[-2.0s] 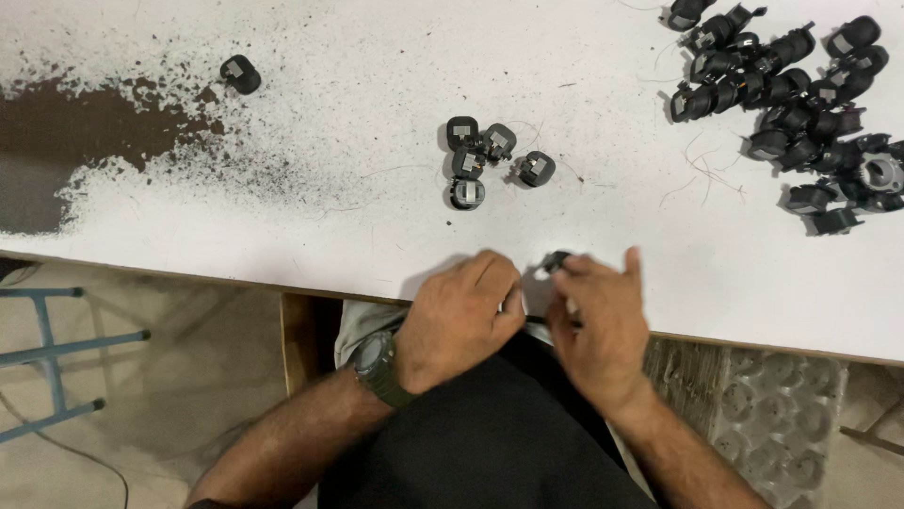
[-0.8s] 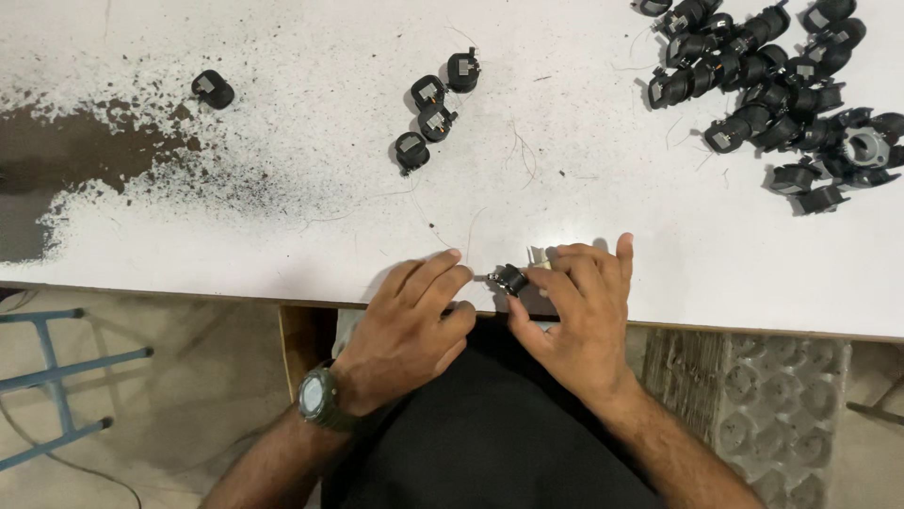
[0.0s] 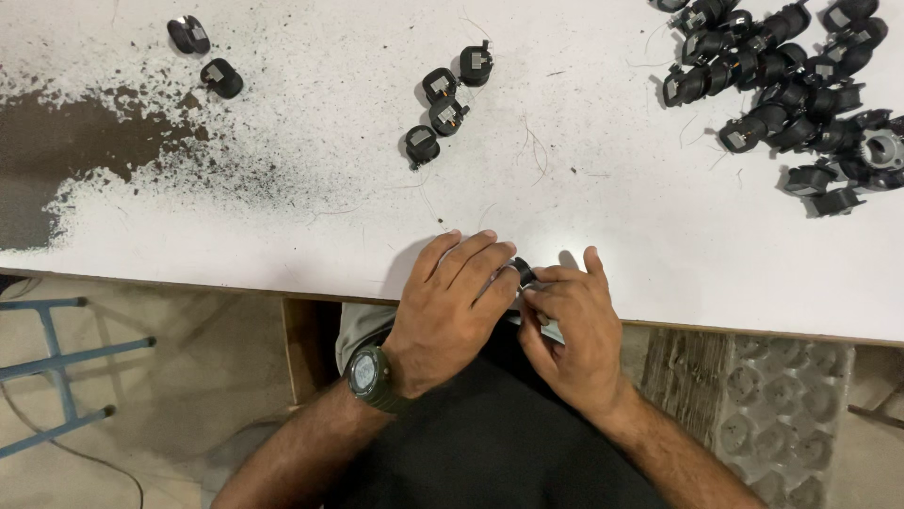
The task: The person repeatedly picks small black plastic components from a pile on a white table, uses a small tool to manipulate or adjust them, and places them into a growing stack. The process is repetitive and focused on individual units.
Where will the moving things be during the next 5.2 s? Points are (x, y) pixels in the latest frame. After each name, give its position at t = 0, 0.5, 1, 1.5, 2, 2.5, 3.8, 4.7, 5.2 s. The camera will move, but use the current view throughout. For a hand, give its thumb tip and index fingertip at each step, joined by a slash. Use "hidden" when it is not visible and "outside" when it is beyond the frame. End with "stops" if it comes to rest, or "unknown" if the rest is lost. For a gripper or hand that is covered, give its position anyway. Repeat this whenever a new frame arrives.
small blade tool: (547, 325) (530, 329) (537, 332) (541, 289) (545, 249) (535, 190) (533, 258) (548, 336) (545, 339)
black plastic bobbin: (520, 273) (511, 279) (509, 279) (508, 283) (502, 260) (487, 245) (509, 285) (522, 291) (525, 292)
left hand: (505, 289)/(511, 273) (492, 303)/(492, 300) (489, 301)/(488, 295) (489, 303)/(488, 300) (484, 283)/(483, 263) (495, 285)/(461, 250) (476, 299)/(477, 293) (503, 306)/(492, 302) (505, 306)/(498, 301)
right hand: (523, 311)/(529, 300) (512, 318)/(520, 306) (520, 318)/(525, 307) (522, 318)/(520, 313) (515, 287)/(527, 269) (505, 235)/(515, 210) (500, 305)/(521, 275) (528, 330)/(539, 317) (524, 324)/(530, 315)

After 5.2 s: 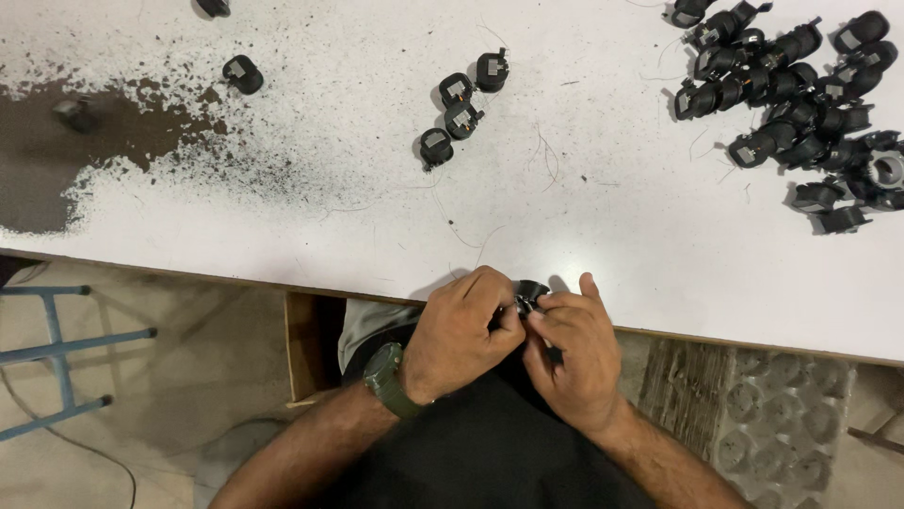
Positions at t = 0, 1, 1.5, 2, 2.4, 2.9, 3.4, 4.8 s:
small blade tool: (548, 345) (543, 249) (563, 267) (543, 332) (540, 335) (538, 345) (537, 331) (525, 259)
black plastic bobbin: (530, 297) (703, 142) stops
black plastic bobbin: (435, 146) (520, 271) (520, 276) (518, 274) (517, 278) (515, 279) (514, 278) (503, 286)
left hand: (509, 311)/(503, 305) (504, 301)/(524, 244) (499, 297)/(498, 283) (499, 298)/(500, 292) (504, 297)/(502, 294) (498, 297)/(498, 296) (494, 299)/(496, 294) (474, 295)/(469, 292)
right hand: (527, 329)/(533, 320) (505, 292)/(530, 262) (526, 303)/(543, 280) (524, 317)/(530, 310) (520, 322)/(528, 314) (521, 323)/(525, 323) (518, 313)/(520, 310) (501, 311)/(508, 276)

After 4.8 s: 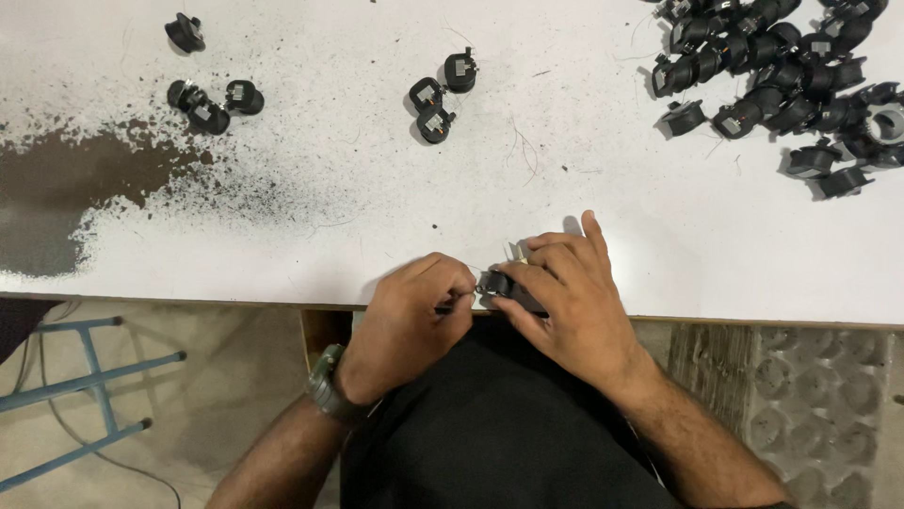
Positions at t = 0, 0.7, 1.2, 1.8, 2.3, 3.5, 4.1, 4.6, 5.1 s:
small blade tool: (520, 254) (542, 290) (545, 335) (601, 240) (554, 224) (537, 310) (536, 317) (539, 325) (534, 326)
black plastic bobbin: (494, 284) (503, 288) (506, 291) (599, 186) (649, 133) stops
black plastic bobbin: (435, 124) (435, 124) (435, 124) (435, 124) (512, 245) (498, 262) (498, 269) (494, 273) (495, 275)
left hand: (470, 295)/(464, 293) (489, 303)/(475, 301) (495, 308)/(486, 303) (465, 170)/(418, 148) (525, 256)/(501, 233) (492, 286)/(492, 277) (494, 292)/(492, 284) stops
right hand: (500, 308)/(503, 273) (528, 318)/(524, 299) (524, 321)/(525, 308) (598, 245)/(603, 231) (521, 266)/(535, 236) (522, 304)/(518, 286) (515, 307)/(515, 294) (520, 309)/(521, 300) (519, 303)/(510, 294)

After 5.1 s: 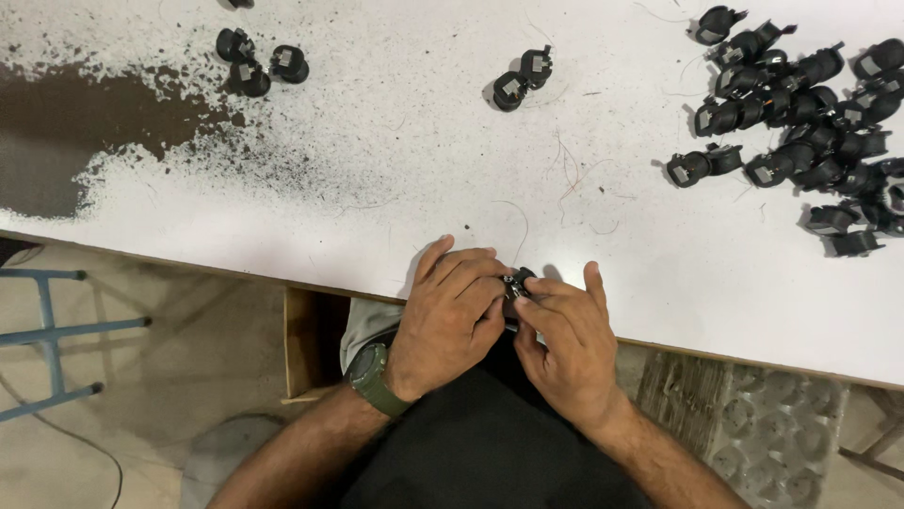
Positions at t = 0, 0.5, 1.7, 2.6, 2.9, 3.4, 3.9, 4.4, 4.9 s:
small blade tool: (540, 339) (559, 266) (561, 283) (537, 278) (542, 276) (566, 279) (554, 347) (559, 342) (590, 251)
black plastic bobbin: (520, 284) (533, 285) (537, 314) (524, 305) (518, 302) (524, 300) (530, 302) (538, 295) (664, 180)
left hand: (499, 301)/(502, 292) (506, 298)/(535, 257) (514, 324)/(521, 276) (502, 316)/(505, 300) (492, 314)/(484, 307) (499, 307)/(487, 306) (508, 316)/(497, 310) (515, 306)/(503, 300) (521, 122)/(498, 97)
right hand: (526, 315)/(522, 304) (526, 305)/(544, 270) (530, 329)/(540, 294) (510, 324)/(522, 292) (514, 323)/(525, 289) (538, 317)/(551, 290) (532, 335)/(539, 323) (543, 320)/(545, 309) (585, 279)/(572, 261)

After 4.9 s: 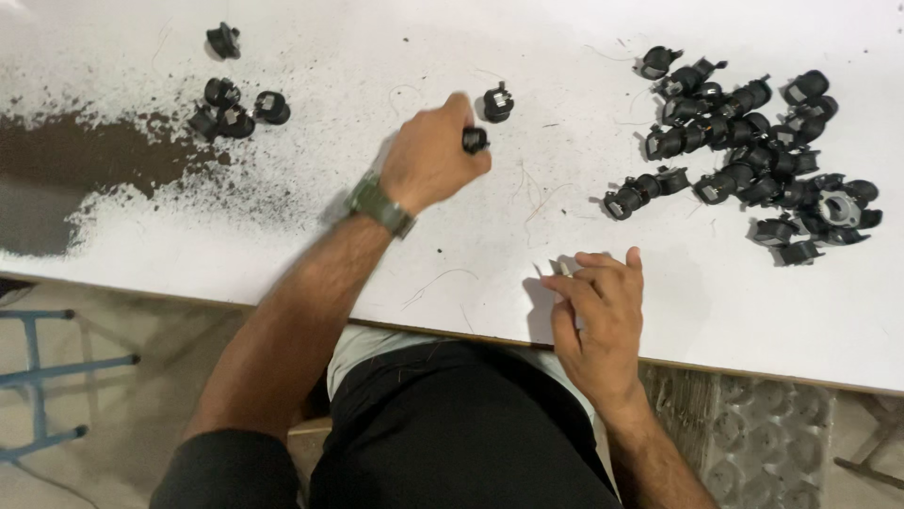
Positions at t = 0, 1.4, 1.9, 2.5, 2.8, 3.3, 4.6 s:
small blade tool: (562, 269) (531, 280) (526, 283) (529, 280) (520, 342) (526, 342) (527, 347)
black plastic bobbin: (475, 140) (498, 298) (499, 298) (496, 295) stops
left hand: (493, 151)/(470, 130) (487, 332)/(514, 299) (412, 303)/(407, 276) (473, 321)/(471, 311) (477, 320)/(475, 310) (478, 317)/(475, 312) (482, 311)/(484, 304)
right hand: (560, 296)/(546, 279) (500, 321)/(521, 296) (498, 320)/(516, 299) (496, 321)/(513, 297) (501, 336)/(514, 318) (505, 330)/(513, 317) (507, 331)/(512, 322)

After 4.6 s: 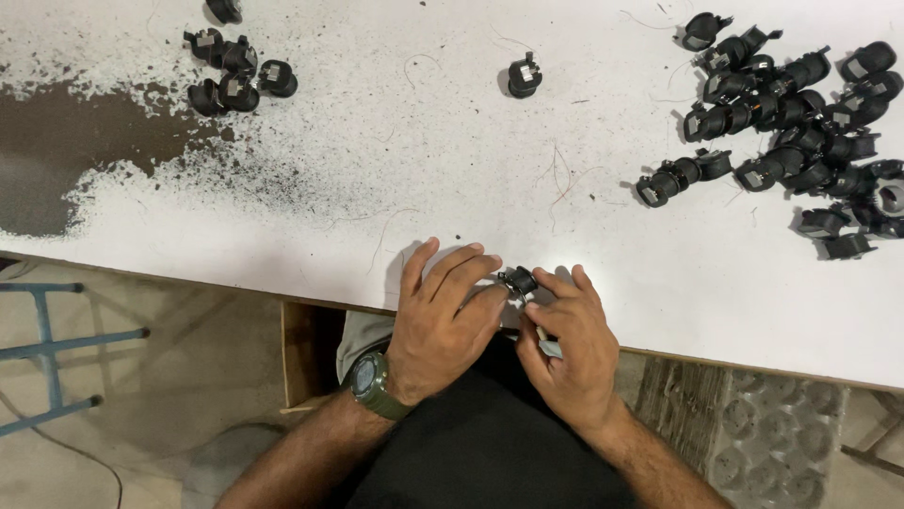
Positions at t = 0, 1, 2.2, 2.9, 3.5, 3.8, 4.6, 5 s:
small blade tool: (544, 338) (532, 349) (537, 267) (549, 291) (541, 350) (565, 322) (563, 248) (548, 263)
black plastic bobbin: (518, 281) (513, 290) (510, 290) (511, 294) (518, 296) (553, 268) (716, 232) (716, 232)
black plastic bobbin: (523, 78) (523, 78) (523, 78) (523, 78) (523, 78) (523, 78) (526, 261) (525, 293)
left hand: (497, 300)/(500, 293) (494, 306)/(498, 301) (480, 304)/(481, 293) (490, 305)/(479, 303) (500, 308)/(488, 305) (515, 286)/(506, 283) (525, 279)/(501, 249) (505, 306)/(516, 277)
right hand: (523, 321)/(530, 312) (519, 333)/(520, 323) (505, 312)/(520, 277) (524, 316)/(531, 301) (521, 333)/(524, 322) (558, 294)/(562, 285) (515, 306)/(543, 258) (512, 309)/(530, 272)

